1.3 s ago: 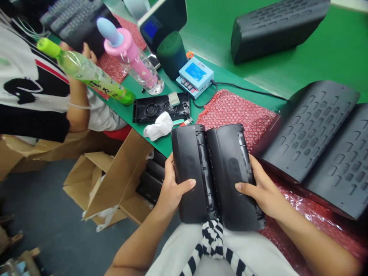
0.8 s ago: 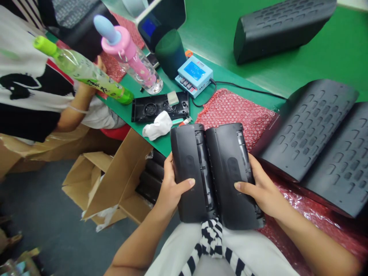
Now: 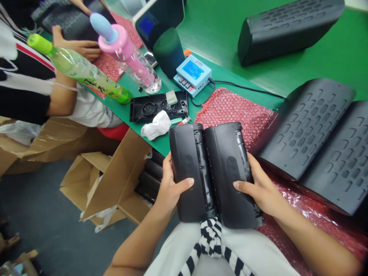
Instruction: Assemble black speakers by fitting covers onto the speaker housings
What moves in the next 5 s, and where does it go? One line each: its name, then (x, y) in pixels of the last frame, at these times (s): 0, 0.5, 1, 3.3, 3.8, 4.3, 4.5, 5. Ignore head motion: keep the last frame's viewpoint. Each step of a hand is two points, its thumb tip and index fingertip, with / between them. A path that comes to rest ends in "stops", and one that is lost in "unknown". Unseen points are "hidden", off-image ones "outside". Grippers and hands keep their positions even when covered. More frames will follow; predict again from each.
black speaker housing with patterned cover: (233, 176) (233, 175) (233, 175) (226, 165) (228, 165) stops
black speaker housing with patterned cover: (192, 172) (192, 173) (192, 172) (191, 180) (191, 180) (191, 180) (191, 179) (191, 176)
right hand: (233, 180)/(237, 149) (233, 180)/(237, 149) (233, 179)/(237, 149) (217, 180)/(230, 158) unknown

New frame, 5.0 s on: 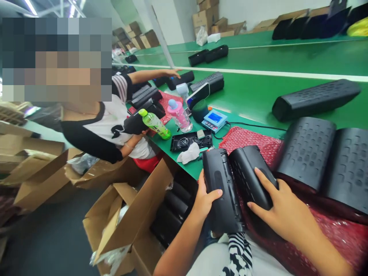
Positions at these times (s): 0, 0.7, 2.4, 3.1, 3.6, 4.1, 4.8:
black speaker housing with patterned cover: (254, 180) (258, 180) (254, 142) stops
black speaker housing with patterned cover: (221, 190) (221, 194) (217, 190) (222, 196) (230, 182) (221, 176) (231, 175)
left hand: (222, 190)/(207, 168) (219, 189)/(207, 168) (219, 194)/(205, 170) (220, 192)/(204, 166) (224, 193)/(199, 154) (221, 188)/(198, 152) (230, 165)/(218, 140)
right hand: (253, 197)/(257, 169) (257, 186)/(272, 157) unknown

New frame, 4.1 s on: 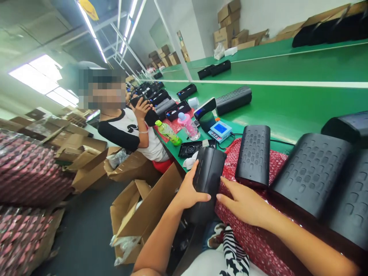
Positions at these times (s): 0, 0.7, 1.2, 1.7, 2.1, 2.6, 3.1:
black speaker housing with patterned cover: (254, 156) (254, 156) (254, 155) (252, 141) (289, 213) (253, 214) (240, 201)
black speaker housing with patterned cover: (205, 184) (212, 184) (218, 197) stops
left hand: (212, 196)/(198, 160) (225, 176)/(217, 151) (272, 145)/(256, 139) (255, 128)/(252, 131) (273, 188)/(279, 168) (222, 178)/(239, 172) (211, 175)/(231, 164)
right hand: (219, 193)/(216, 179) (267, 173)/(261, 158) (319, 162)/(308, 147) outside (329, 189)/(289, 140) (274, 223)/(272, 141) (255, 202)/(248, 156)

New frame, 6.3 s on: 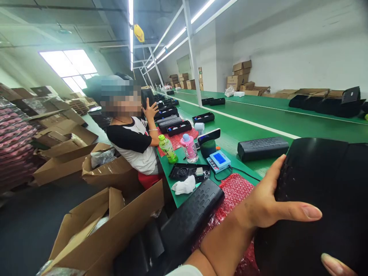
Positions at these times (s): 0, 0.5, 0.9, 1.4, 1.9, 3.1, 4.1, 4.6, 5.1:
black speaker housing with patterned cover: (319, 211) (318, 212) (338, 231) (342, 226) outside outside outside hidden hidden
left hand: (343, 220)/(311, 155) (347, 227)/(300, 156) (336, 212)/(297, 156) (340, 220)/(290, 151) outside/(303, 158) (339, 262)/(293, 161) (268, 174)/(267, 153) (273, 193)/(285, 188) (269, 269)/(266, 228)

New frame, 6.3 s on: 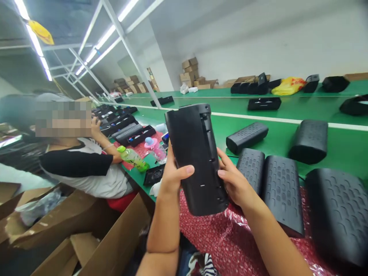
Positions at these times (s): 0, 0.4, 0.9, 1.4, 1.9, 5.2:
black speaker housing with patterned cover: (197, 159) (219, 163) (217, 159) (223, 159) (224, 160) hidden
left hand: (194, 166)/(178, 132) (216, 160)/(201, 132) (213, 155)/(201, 134) (219, 156)/(198, 133) (218, 156)/(200, 135) unknown
right hand: (216, 171)/(215, 146) (223, 162)/(224, 140) (210, 165)/(222, 143) (214, 166)/(222, 147) (215, 165)/(224, 146) unknown

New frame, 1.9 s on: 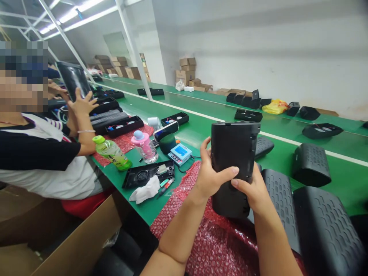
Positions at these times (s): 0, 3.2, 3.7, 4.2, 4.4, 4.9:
black speaker housing with patterned cover: (233, 170) hidden hidden (261, 170) (265, 168) (267, 167)

